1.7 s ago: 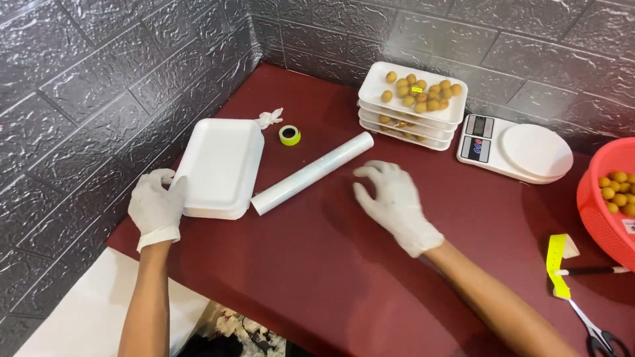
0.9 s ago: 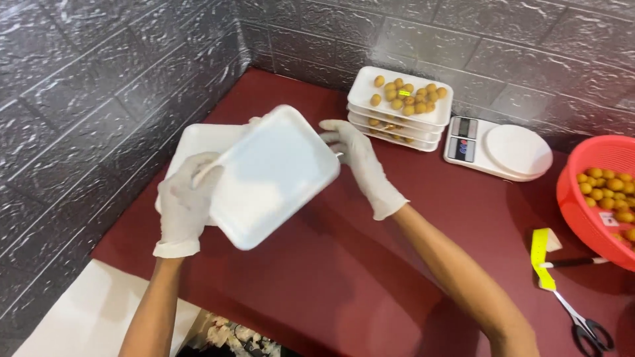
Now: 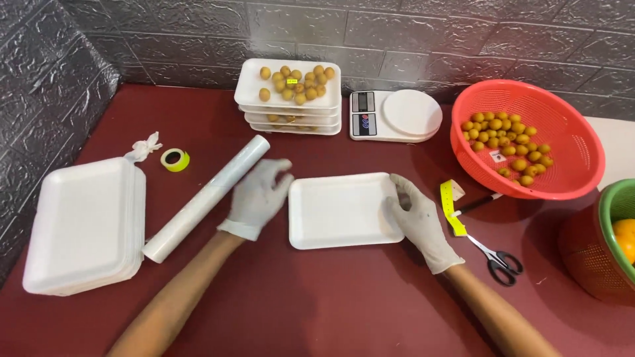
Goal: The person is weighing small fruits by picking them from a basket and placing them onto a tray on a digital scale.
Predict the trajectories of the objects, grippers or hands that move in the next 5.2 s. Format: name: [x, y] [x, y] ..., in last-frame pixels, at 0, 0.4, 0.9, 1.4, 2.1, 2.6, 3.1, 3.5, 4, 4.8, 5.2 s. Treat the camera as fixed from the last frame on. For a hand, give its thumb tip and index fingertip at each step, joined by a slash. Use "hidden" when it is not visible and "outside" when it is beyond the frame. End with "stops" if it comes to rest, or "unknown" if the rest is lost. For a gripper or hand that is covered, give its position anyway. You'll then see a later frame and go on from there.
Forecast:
crumpled white tissue: [145, 148] [150, 145] [155, 143] [340, 181] [344, 177] [338, 197] [333, 216] [330, 230] [315, 175] [303, 219] [188, 143]
left hand: [289, 175]/[289, 163] [153, 137]/[154, 134] [150, 143]/[149, 145] [338, 188]/[338, 182] [340, 187]/[347, 179] [379, 210]/[380, 209] [356, 204]/[360, 201] [328, 239]/[326, 234] [314, 184]/[310, 179] [294, 232]/[286, 231] [191, 137]/[179, 146]
right hand: [388, 200]/[391, 179] [384, 202]/[384, 195] [381, 207]/[383, 195] [384, 205]/[385, 196] [384, 204]/[384, 195] [386, 200]/[390, 191] [388, 201]/[389, 184] stops

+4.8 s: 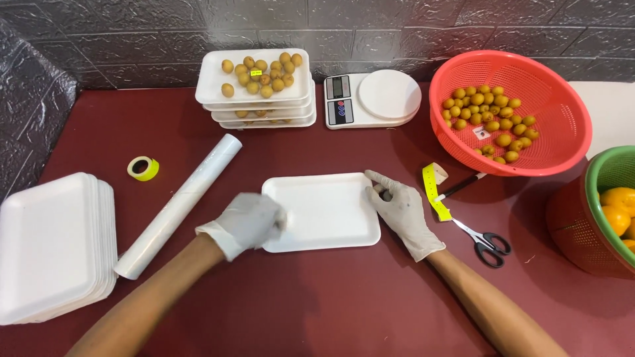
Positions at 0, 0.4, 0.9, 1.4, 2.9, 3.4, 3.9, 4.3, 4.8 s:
white foam tray: [320, 212] [321, 209] [325, 209] [322, 210] [267, 181] stops
crumpled white tissue: [281, 221] [149, 154] [122, 178] [115, 176] stops
white digital scale: [371, 100] [371, 100] [371, 100] [371, 100] [371, 100] [370, 101] [364, 115] [367, 146] [366, 178]
left hand: [274, 235]/[265, 234] [152, 147]/[142, 157] [143, 148]/[138, 135] [269, 202]/[257, 175] [238, 191]/[221, 180] [239, 192]/[216, 193] [242, 193]/[217, 190] [245, 193]/[223, 189] [248, 190]/[224, 183]
right hand: [371, 193]/[370, 175] [375, 190]/[368, 174] [372, 190]/[369, 175] [371, 190]/[367, 175] [357, 164]/[356, 153] [324, 132]/[337, 104] [335, 154]/[341, 133] [369, 197]/[358, 175] [382, 241]/[371, 198]

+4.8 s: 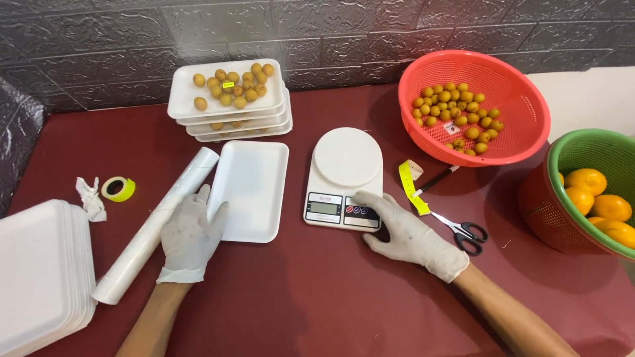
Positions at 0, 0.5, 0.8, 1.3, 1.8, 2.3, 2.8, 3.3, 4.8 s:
white foam tray: [248, 190] [248, 190] [248, 190] [248, 190] [248, 190] [248, 189] [246, 190] [234, 194] [320, 155]
white digital scale: [344, 179] [344, 175] [334, 188] [327, 190] stops
left hand: [230, 201]/[205, 196] [230, 202]/[205, 197] [229, 203]/[205, 198] [230, 201]/[204, 201] [218, 200]/[203, 193] [211, 205]/[204, 209] [208, 201]/[200, 204] [185, 191]/[188, 180] [196, 194]/[206, 172]
right hand: [366, 240]/[352, 199] [360, 238]/[357, 199] [356, 246]/[349, 219] [354, 244]/[344, 224] [354, 247]/[351, 206] [344, 234]/[341, 193] [345, 232]/[343, 191] [349, 209]/[342, 184] [372, 164]/[370, 155]

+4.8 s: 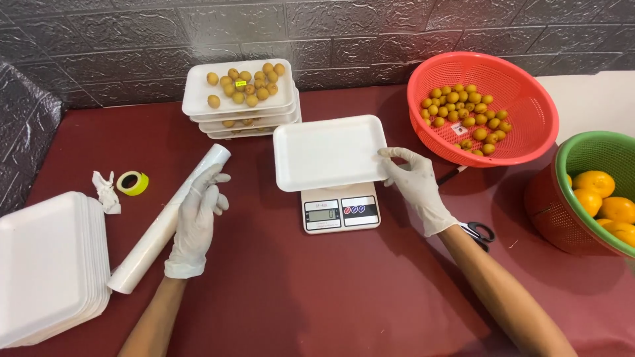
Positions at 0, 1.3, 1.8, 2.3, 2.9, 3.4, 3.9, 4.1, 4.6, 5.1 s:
small yellow-brown fruit: hidden hidden hidden hidden hidden hidden hidden hidden [466, 145] [350, 142]
left hand: [211, 188]/[220, 167] [292, 235]/[301, 213] [292, 237]/[300, 216] [293, 238]/[300, 217] [286, 233]/[297, 214] [280, 227]/[281, 219] stops
right hand: [382, 162]/[380, 153] [379, 202]/[385, 181] [363, 212]/[384, 185] [362, 212]/[385, 181] [363, 218]/[384, 183] [436, 153]/[440, 133] [477, 144]/[477, 133] [473, 146]/[472, 138] [473, 154]/[474, 152] [351, 154]/[348, 134]

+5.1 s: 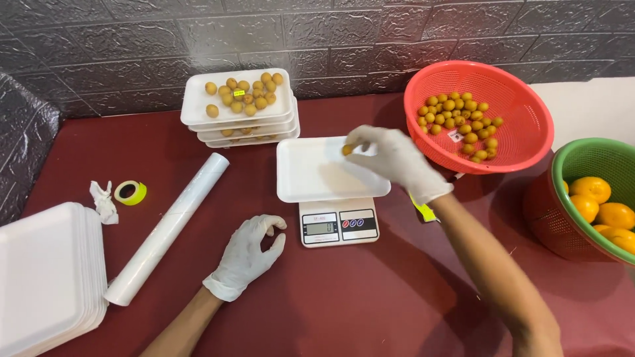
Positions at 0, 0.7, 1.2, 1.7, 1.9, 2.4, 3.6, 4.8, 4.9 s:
small yellow-brown fruit: [348, 150] [319, 166] stops
small yellow-brown fruit: hidden hidden hidden [414, 109] [362, 131] [332, 162] stops
small yellow-brown fruit: hidden hidden hidden hidden hidden hidden [468, 144] [343, 162] [342, 162]
right hand: [349, 162]/[346, 142] [393, 111]/[391, 100] [466, 146]/[468, 134] [410, 119]/[412, 106] [361, 140]/[358, 124] [336, 173]/[327, 156] [473, 147]/[467, 141] [350, 171]/[345, 156] [351, 172]/[345, 155]

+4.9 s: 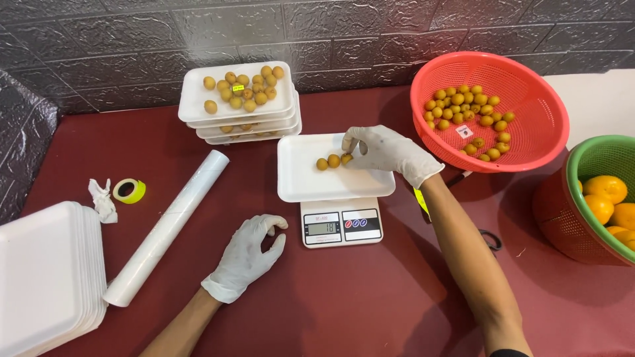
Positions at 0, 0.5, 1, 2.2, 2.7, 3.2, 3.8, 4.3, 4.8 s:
small yellow-brown fruit: [470, 150] [470, 150] [468, 146] [358, 159] stops
small yellow-brown fruit: hidden hidden hidden [504, 147] [504, 147] [504, 147] [496, 145] [421, 120] [345, 167]
right hand: [355, 170]/[349, 152] [461, 120]/[463, 114] [476, 148]/[478, 141] [364, 169]/[361, 154] [467, 112]/[461, 106] [501, 142]/[496, 133] [493, 156]/[492, 145] [423, 126]/[423, 118] [353, 175]/[345, 163]

